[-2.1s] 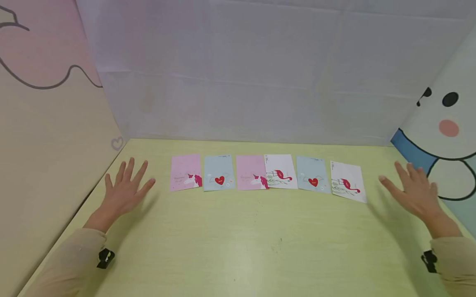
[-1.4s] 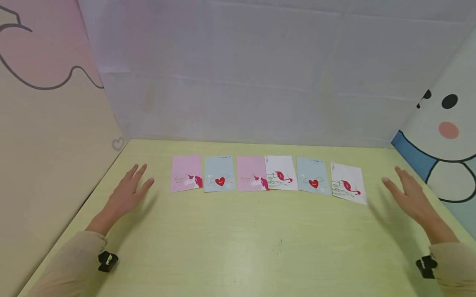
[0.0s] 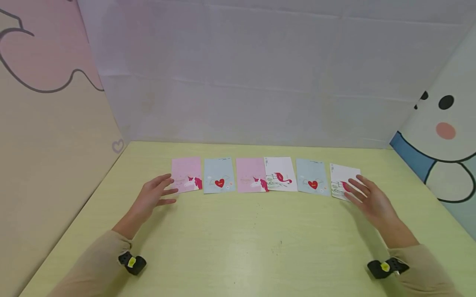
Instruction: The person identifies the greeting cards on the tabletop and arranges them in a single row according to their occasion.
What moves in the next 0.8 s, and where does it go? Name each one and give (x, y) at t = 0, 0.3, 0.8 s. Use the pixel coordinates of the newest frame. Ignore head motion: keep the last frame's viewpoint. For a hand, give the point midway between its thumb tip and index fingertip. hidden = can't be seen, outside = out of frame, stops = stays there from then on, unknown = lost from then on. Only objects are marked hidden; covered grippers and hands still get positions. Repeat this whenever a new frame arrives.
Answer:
left hand: (170, 177) (183, 178) (202, 182)
right hand: (359, 177) (340, 177) (312, 180)

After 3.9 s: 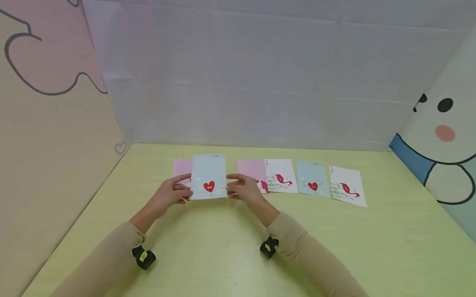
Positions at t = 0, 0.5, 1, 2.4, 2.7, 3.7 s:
light blue card with red heart: (209, 177) (190, 195) (181, 209) (168, 224) stops
left hand: (190, 184) (172, 201) (162, 214) (151, 227) (149, 227) (158, 207)
right hand: (225, 182) (207, 199) (197, 214) (184, 229) (182, 229) (202, 205)

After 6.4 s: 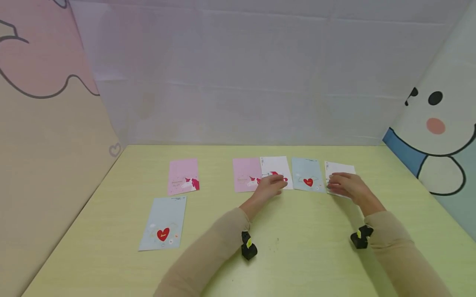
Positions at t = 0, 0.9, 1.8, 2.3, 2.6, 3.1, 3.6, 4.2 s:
light blue card with red heart: (308, 175) (308, 175) (306, 175) (304, 174) (298, 176) (290, 180) (284, 182) (275, 186)

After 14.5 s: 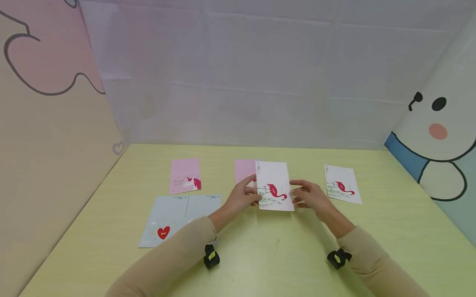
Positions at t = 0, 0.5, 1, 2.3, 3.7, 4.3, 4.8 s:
white card with flamingo: (274, 186) (268, 191) (261, 200) (249, 218) (245, 220) stops
left hand: (258, 185) (252, 191) (244, 199) (233, 215) (229, 218) (229, 218) (239, 204)
right hand: (290, 187) (284, 190) (277, 197) (264, 215) (259, 217) (259, 217) (267, 206)

